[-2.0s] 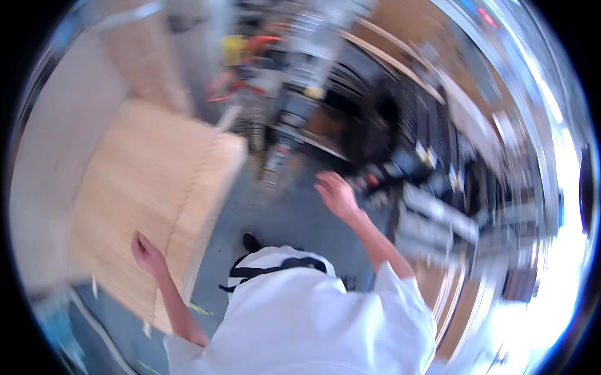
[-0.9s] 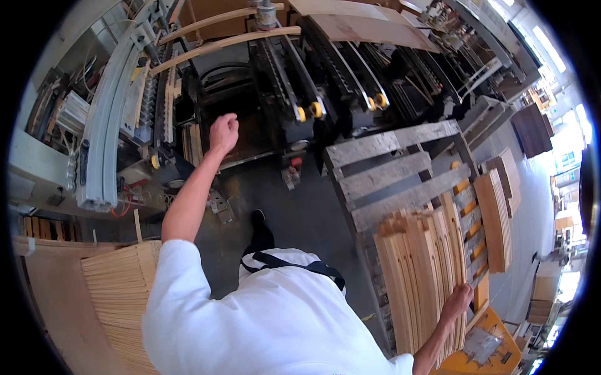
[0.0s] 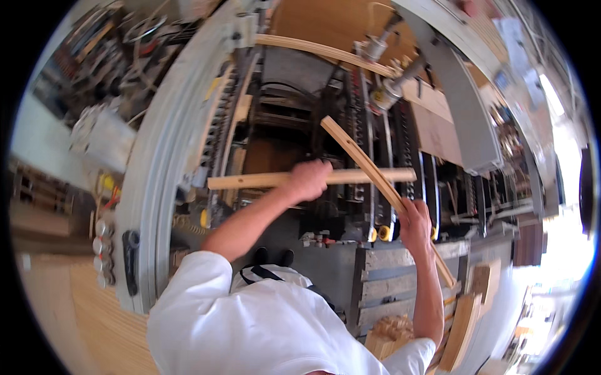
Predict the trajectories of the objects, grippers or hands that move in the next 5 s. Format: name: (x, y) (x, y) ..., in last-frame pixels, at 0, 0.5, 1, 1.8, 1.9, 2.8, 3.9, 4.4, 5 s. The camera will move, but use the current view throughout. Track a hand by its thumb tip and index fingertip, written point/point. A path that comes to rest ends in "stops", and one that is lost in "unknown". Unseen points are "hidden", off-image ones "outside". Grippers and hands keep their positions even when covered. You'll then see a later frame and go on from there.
curved wooden slat: (310, 177) (281, 262) (238, 295) (174, 373) outside outside hidden hidden hidden
curved wooden slat: (393, 197) (317, 107) (314, 94) (307, 102) (318, 107) (318, 107) (318, 107) (318, 107) (313, 122)
curved wooden slat: hidden hidden hidden hidden hidden hidden outside (431, 354) (410, 233)
left hand: (321, 185)/(321, 173) (287, 262)/(286, 250) (237, 312)/(227, 304) outside outside (131, 369)/(132, 370) (272, 281)/(272, 274) (297, 149)/(295, 139) (308, 131)/(314, 120)
right hand: (404, 214)/(404, 198) (314, 108)/(308, 100) (313, 95)/(314, 89) (273, 98)/(278, 87) (248, 137)/(250, 124) (243, 298)/(241, 290) outside (427, 368)/(435, 364) (416, 252)/(422, 242)

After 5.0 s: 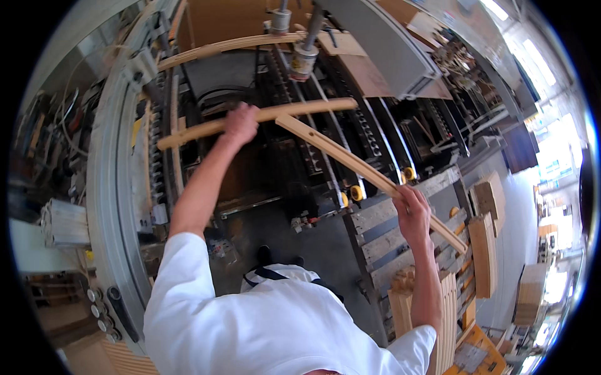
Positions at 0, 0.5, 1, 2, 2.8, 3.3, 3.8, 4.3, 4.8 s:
curved wooden slat: (255, 115) (271, 238) (258, 283) (229, 372) outside outside hidden hidden hidden
curved wooden slat: (385, 185) (268, 108) (254, 87) (238, 92) (244, 108) stops
curved wooden slat: hidden hidden hidden hidden hidden hidden hidden (432, 336) (438, 317)
left hand: (256, 125)/(258, 112) (298, 243)/(298, 233) (268, 287)/(261, 274) outside outside outside (180, 352)/(173, 347) (281, 262)/(278, 253) (242, 136)/(236, 123)
right hand: (399, 201)/(401, 188) (268, 110)/(262, 101) (252, 90)/(253, 83) (236, 81)/(238, 69) (237, 276)/(233, 270) (262, 282)/(260, 275) (393, 313)/(399, 306) (432, 346)/(438, 345) (435, 333)/(444, 327)

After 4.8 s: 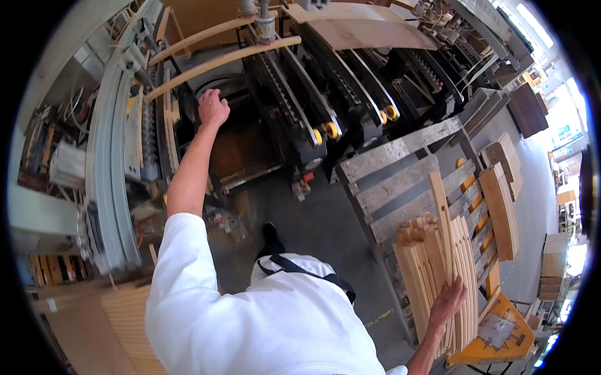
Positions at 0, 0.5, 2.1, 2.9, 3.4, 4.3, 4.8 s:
curved wooden slat: (220, 60) (217, 70) (231, 289) outside outside hidden hidden
curved wooden slat: (450, 267) (386, 155) (209, 61) (218, 63) stops
left hand: (224, 100)/(218, 91) (226, 82)/(224, 72) (243, 274)/(232, 272) outside outside (158, 356)/(154, 353) (254, 252)/(254, 244)
right hand: (448, 286)/(457, 277) (392, 167)/(391, 147) (253, 50)/(250, 48) (191, 124)/(188, 118) (226, 223)/(221, 219) (281, 255)/(276, 245) (455, 289)/(462, 286)

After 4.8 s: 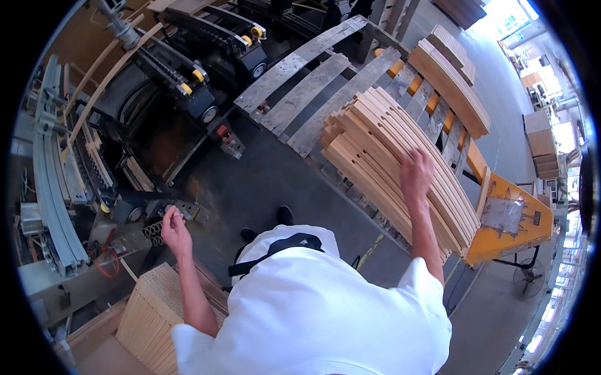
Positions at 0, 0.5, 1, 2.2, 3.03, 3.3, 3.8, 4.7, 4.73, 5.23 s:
curved wooden slat: (103, 82) (103, 82) (103, 82) (135, 215) (186, 300) (216, 359) outside hidden hidden hidden
curved wooden slat: hidden (422, 173) (320, 79) (93, 85) (87, 101) (71, 137) stops
left hand: (176, 213)/(174, 206) (145, 132)/(144, 129) (115, 89)/(106, 80) (156, 218)/(149, 213) (207, 310)/(203, 312) (238, 360)/(235, 360) outside outside outside (165, 247)/(160, 241)
right hand: (405, 158)/(412, 151) (426, 181)/(429, 178) (304, 83)/(297, 65) (110, 86)/(109, 82) (100, 94)/(98, 84) (83, 131)/(82, 124) (164, 244)/(160, 243) (199, 238)/(192, 231) (203, 234)/(194, 227) (405, 150)/(410, 144)

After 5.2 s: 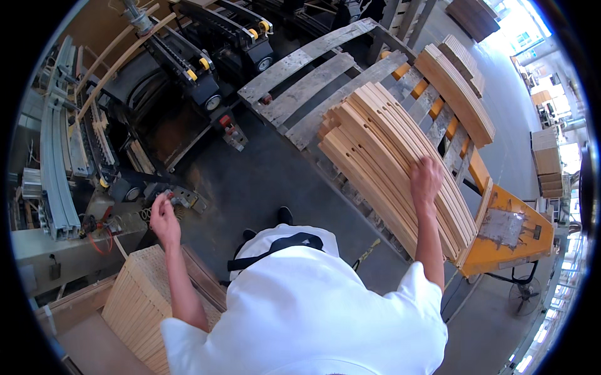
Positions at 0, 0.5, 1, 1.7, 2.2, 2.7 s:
curved wooden slat: (115, 67) (115, 67) (115, 67) (101, 121) (93, 148) (122, 207)
curved wooden slat: (424, 159) (413, 139) (256, 51) (130, 62) (124, 65) (123, 65)
left hand: (166, 202)/(162, 196) (146, 116)/(144, 112) (125, 73)/(116, 64) (162, 123)/(160, 115) (144, 183)/(138, 176) (165, 241)/(162, 243)
right hand: (415, 162)/(421, 157) (415, 160)/(418, 153) (266, 62)/(261, 43) (129, 65)/(123, 65) (122, 69)/(121, 65) (121, 69)/(120, 65)

